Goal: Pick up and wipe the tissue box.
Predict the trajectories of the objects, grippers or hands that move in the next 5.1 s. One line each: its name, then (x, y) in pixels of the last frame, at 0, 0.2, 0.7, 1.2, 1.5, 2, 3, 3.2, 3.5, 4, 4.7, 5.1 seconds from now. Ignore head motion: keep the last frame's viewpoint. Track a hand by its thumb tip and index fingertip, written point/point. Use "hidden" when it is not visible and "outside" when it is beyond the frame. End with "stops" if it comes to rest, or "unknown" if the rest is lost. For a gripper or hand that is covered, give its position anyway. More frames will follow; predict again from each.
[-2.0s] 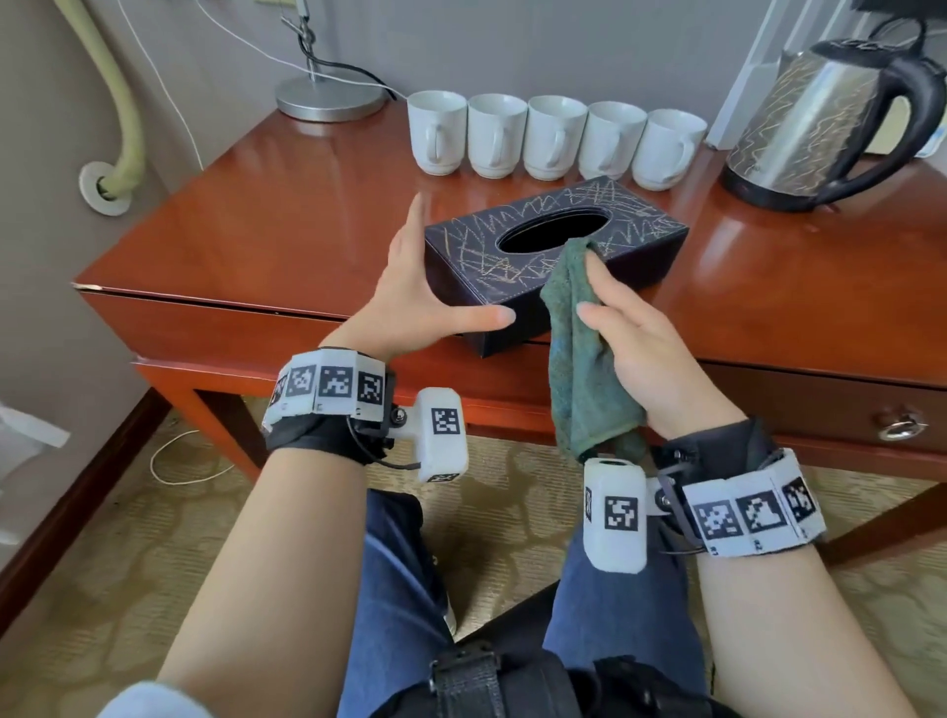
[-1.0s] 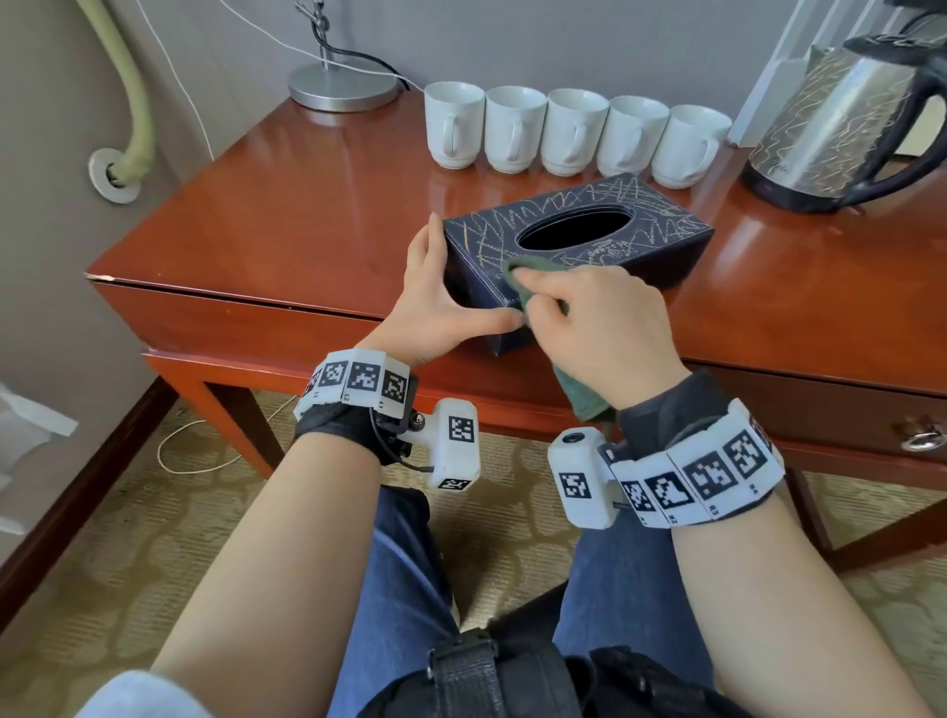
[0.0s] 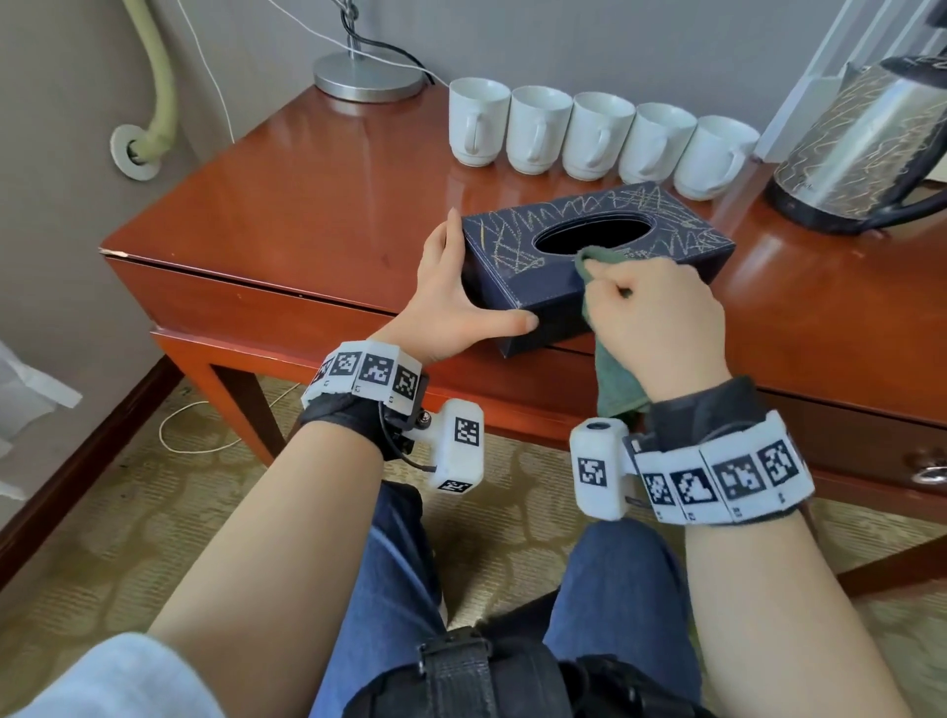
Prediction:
green cleaning cloth: (611, 355) (563, 378) (573, 357) (556, 392) (580, 365) (575, 387) (586, 358) (611, 329) (582, 358) (596, 360) (630, 336) (613, 374)
left hand: (536, 320)/(448, 211) (535, 316)/(448, 209) (534, 319)/(450, 210) (535, 315)/(450, 208) (536, 318)/(448, 211) (534, 320)/(447, 212) (528, 313)/(456, 206) (527, 311)/(457, 204) (526, 313)/(458, 205) (528, 312)/(457, 203) (527, 312)/(459, 205) (528, 303)/(482, 177)
right hand: (605, 281)/(577, 262) (544, 299)/(521, 276) (555, 274)/(552, 300) (541, 302)/(530, 289) (572, 284)/(549, 267) (555, 311)/(523, 289) (578, 279)/(550, 289) (608, 257)/(601, 291) (578, 273)/(553, 254) (598, 278)/(571, 248) (640, 259)/(612, 241) (623, 291)/(604, 257)

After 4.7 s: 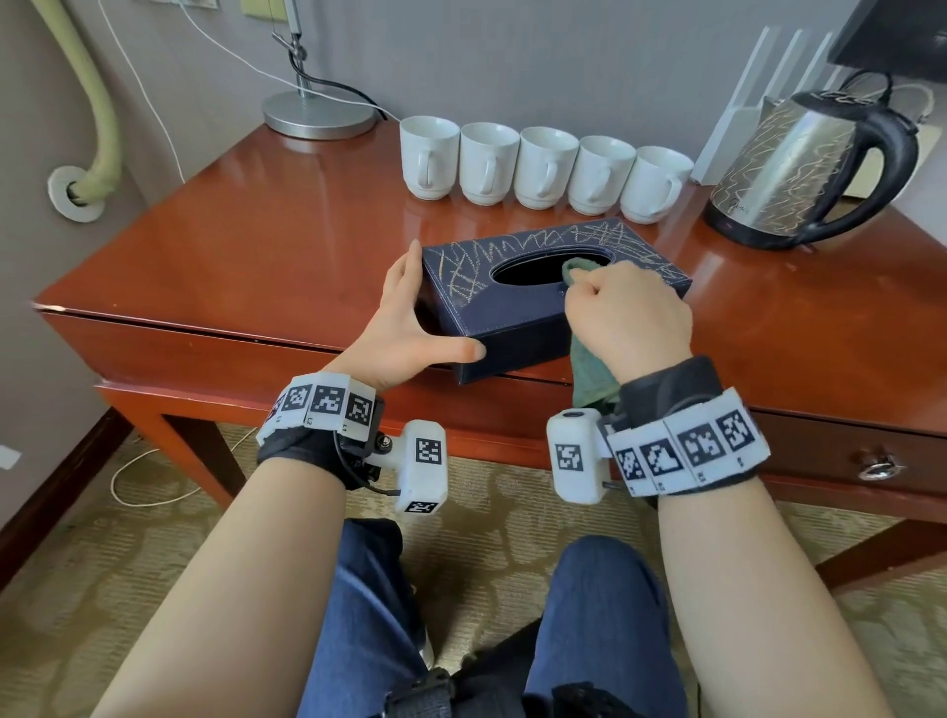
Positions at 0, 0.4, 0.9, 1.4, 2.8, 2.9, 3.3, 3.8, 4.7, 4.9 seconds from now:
dark navy tissue box: (547, 290) (552, 286) (550, 281) (539, 296) (536, 299) (539, 299) (538, 298) (537, 299) (529, 297) (521, 292)
green cleaning cloth: (587, 363) (574, 402) (638, 395) (595, 410) (617, 414) (594, 406) (616, 410) (625, 418) (627, 434) (644, 430)
left hand: (486, 347)/(414, 242) (486, 338)/(433, 217) (597, 315)/(564, 283) (536, 285)/(512, 322) (532, 287)/(511, 313) (530, 287)/(512, 310) (528, 287)/(511, 309) (527, 289)/(511, 311) (519, 285)/(506, 297) (517, 268)/(509, 283)
right hand: (590, 289)/(564, 272) (576, 321)/(557, 289) (656, 325)/(639, 284) (585, 336)/(556, 299) (622, 331)/(592, 303) (590, 324)/(563, 298) (626, 330)/(603, 314) (639, 335)/(619, 324) (636, 350)/(605, 319) (653, 352)/(620, 312)

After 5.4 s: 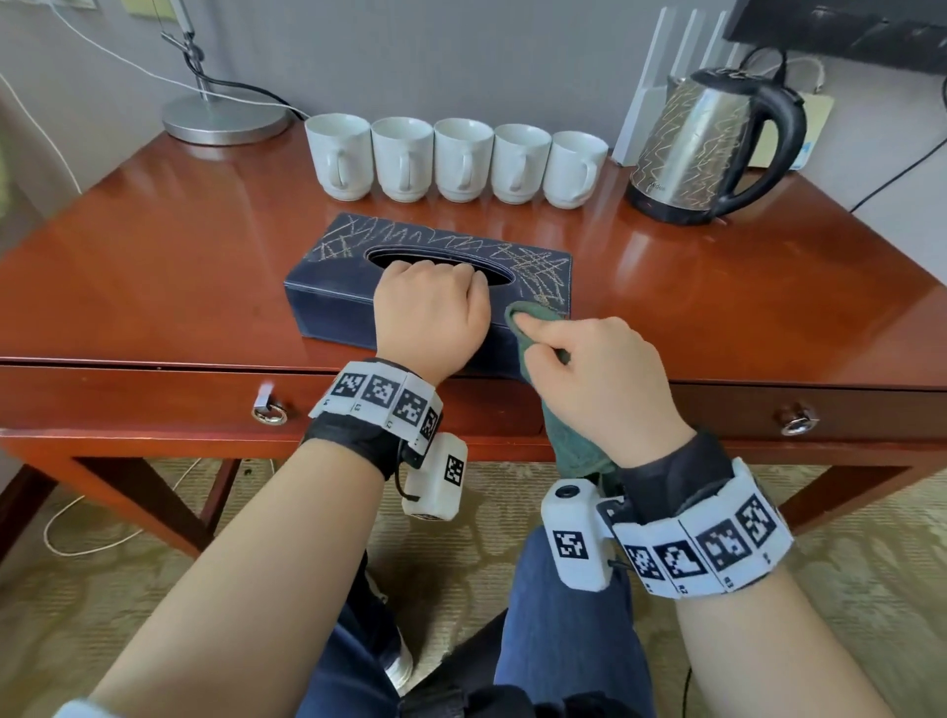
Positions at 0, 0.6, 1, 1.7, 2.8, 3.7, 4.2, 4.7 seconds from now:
green cleaning cloth: (561, 415) (563, 393) (570, 404) (574, 383) (571, 387) (521, 402) (527, 396) (532, 417)
left hand: (468, 272)/(455, 313) (474, 271)/(449, 310) (472, 273)/(447, 311) (454, 283)/(424, 309) (450, 283)/(419, 314) (427, 276)/(423, 300) stops
right hand: (547, 341)/(510, 313) (555, 318)/(542, 358) (558, 341)/(531, 380) (552, 322)/(536, 357) (564, 332)/(532, 299) (474, 330)/(482, 368) (484, 315)/(497, 353) (492, 337)/(473, 372)

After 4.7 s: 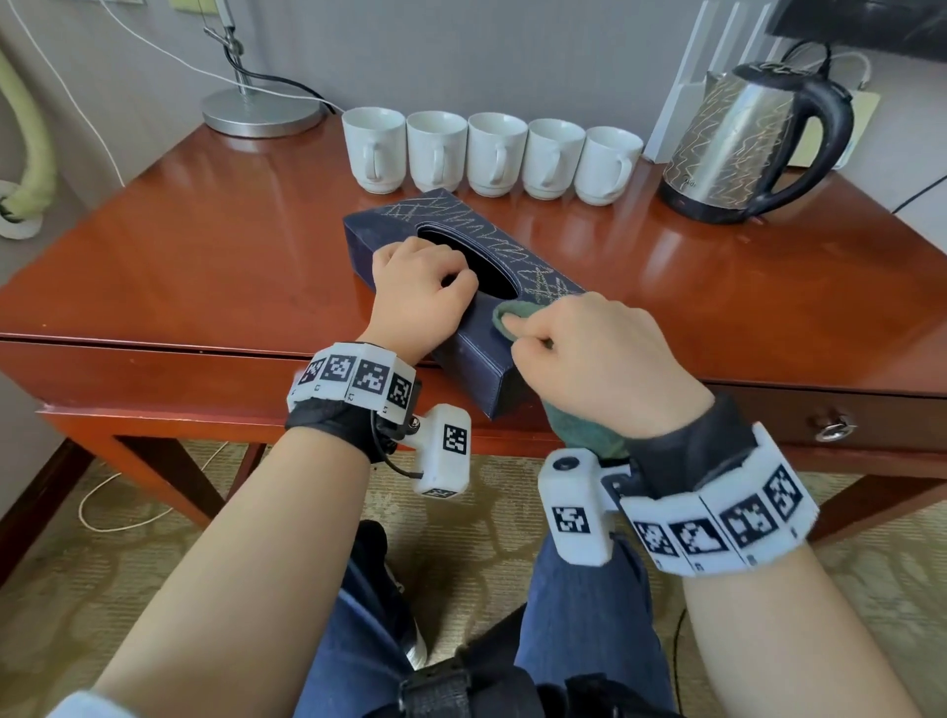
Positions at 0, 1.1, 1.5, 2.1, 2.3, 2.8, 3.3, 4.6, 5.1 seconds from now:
dark navy tissue box: (463, 289) (481, 284) (486, 280) (486, 278) (488, 276) (487, 276) (496, 284) (497, 288) (502, 290)
green cleaning cloth: (568, 410) (571, 415) (581, 420) (588, 417) (568, 402) (583, 400) (568, 400) (566, 356) (569, 361)
left hand: (461, 269)/(456, 293) (482, 262)/(471, 303) (489, 271)/(467, 308) (486, 272)/(478, 282) (493, 273)/(485, 281) (493, 275)/(485, 286) (487, 295)/(482, 302) (466, 254)/(447, 275) (474, 258)/(449, 269)
right hand: (531, 329)/(510, 364) (553, 344)/(511, 303) (563, 350)/(521, 312) (576, 345)/(533, 309) (547, 330)/(504, 314) (564, 340)/(512, 334) (532, 349)/(480, 328) (529, 287)/(506, 321) (531, 289)/(518, 319)

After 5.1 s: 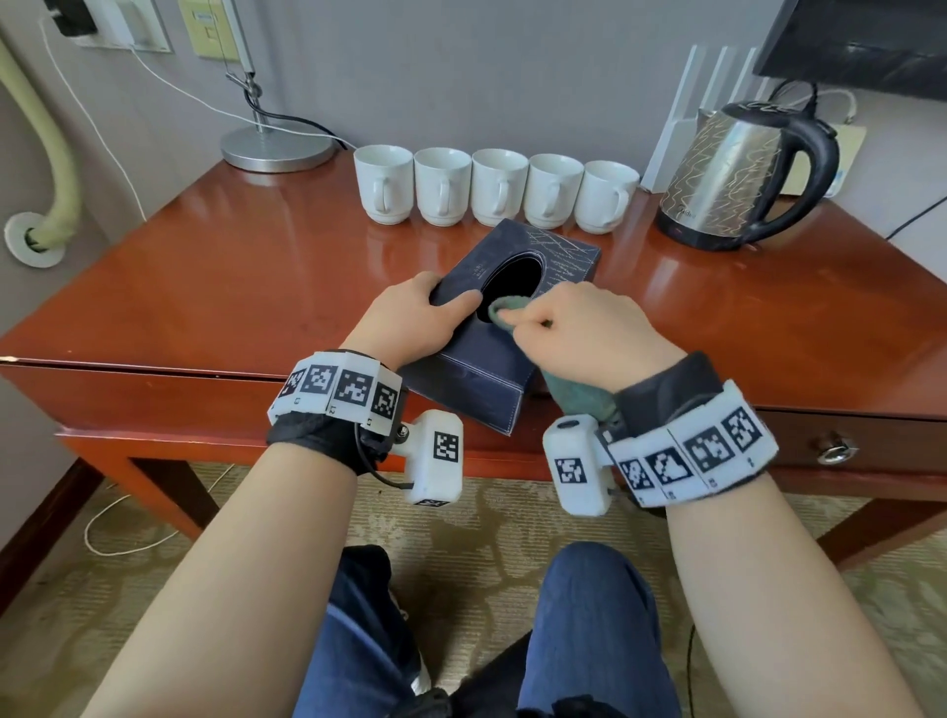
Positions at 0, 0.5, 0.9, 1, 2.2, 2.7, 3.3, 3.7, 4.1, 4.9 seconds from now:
green cleaning cloth: (570, 385) (565, 422) (591, 362) (596, 373) (569, 410) (564, 411) (552, 400) (558, 428) (609, 411) (579, 430)
left hand: (478, 286)/(454, 297) (480, 285)/(456, 297) (489, 302)/(461, 292) (484, 307)/(467, 293) (502, 379)/(494, 313) (493, 306)/(465, 344) (500, 305)/(471, 339) (498, 306)/(464, 339) (499, 306)/(464, 340) (496, 314)/(477, 348)
right hand: (533, 316)/(520, 345) (531, 351)/(488, 331) (575, 301)/(546, 302) (576, 315)/(551, 309) (548, 347)/(512, 323) (544, 341)/(511, 315) (552, 326)/(529, 335) (559, 346)/(538, 331) (614, 337)/(597, 331) (581, 347)/(570, 338)

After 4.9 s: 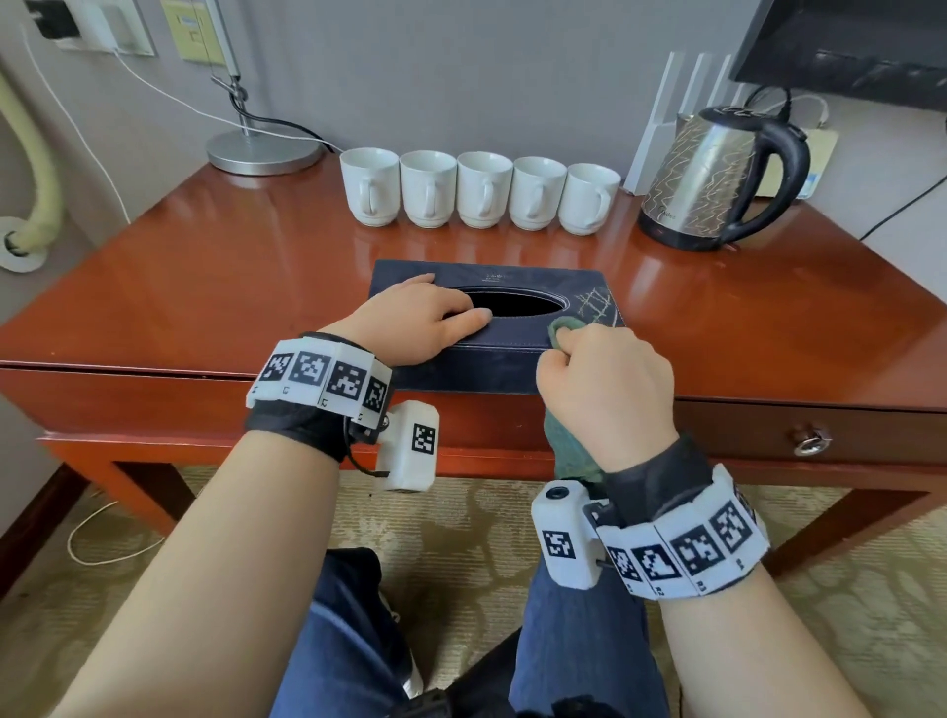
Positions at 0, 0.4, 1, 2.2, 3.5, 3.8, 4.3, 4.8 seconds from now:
dark navy tissue box: (497, 320) (478, 307) (464, 305) (468, 313) stops
green cleaning cloth: (562, 423) (569, 411) (568, 419) (590, 391) (587, 375) (606, 400) (619, 388) (622, 380)
left hand: (481, 312)/(462, 345) (517, 292)/(521, 285) (498, 284)/(485, 313) (497, 292)/(471, 329) (499, 298)/(469, 335) stops
right hand: (562, 342)/(552, 334) (578, 331)/(552, 291) (549, 352)/(514, 328) (560, 339)/(573, 380) (552, 312)/(571, 361) (584, 337)/(573, 388) (607, 322)/(594, 348) (614, 322)/(582, 349)

